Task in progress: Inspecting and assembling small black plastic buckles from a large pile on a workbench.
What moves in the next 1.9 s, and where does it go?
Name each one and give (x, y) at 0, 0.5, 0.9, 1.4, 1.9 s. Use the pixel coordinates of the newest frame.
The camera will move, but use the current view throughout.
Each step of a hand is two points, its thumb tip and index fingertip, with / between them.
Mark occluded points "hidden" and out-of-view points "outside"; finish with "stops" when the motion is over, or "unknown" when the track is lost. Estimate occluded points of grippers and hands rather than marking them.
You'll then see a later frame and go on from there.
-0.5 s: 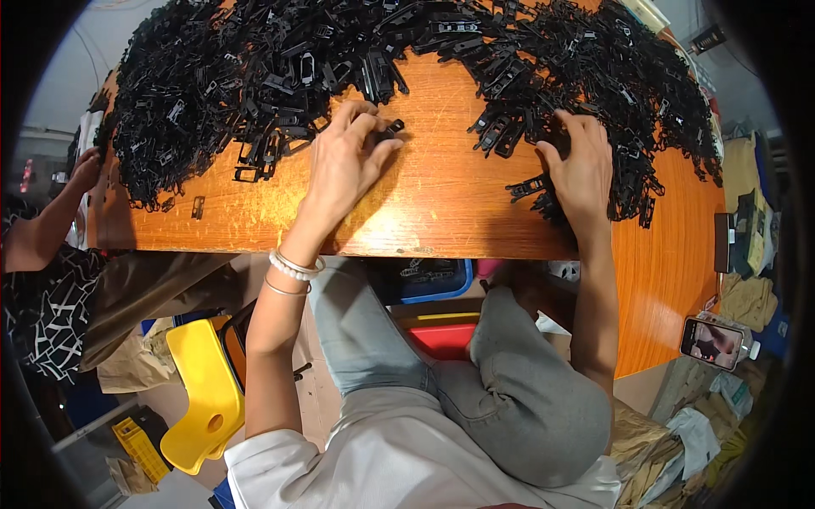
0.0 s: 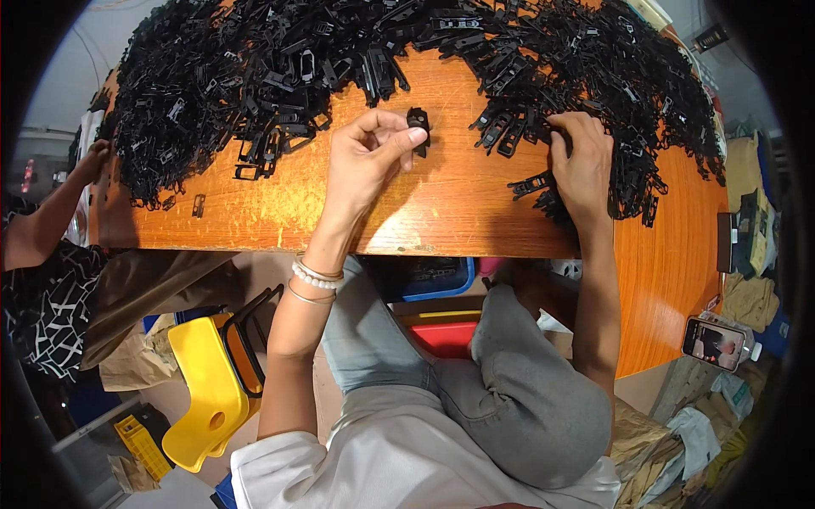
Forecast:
black plastic buckle clip: hidden (467, 170) (458, 180) (453, 176) (448, 172)
small black plastic buckle frame: hidden (517, 138) (474, 156) (478, 154) (473, 161)
left hand: (423, 133)/(412, 133) (468, 182)/(468, 154) (455, 193)/(462, 168) (463, 191)/(473, 168) (441, 159)/(445, 142)
right hand: (553, 132)/(553, 120) (531, 136)/(529, 131) (486, 151)/(485, 147) (494, 140)/(491, 135) (504, 149)/(502, 145)

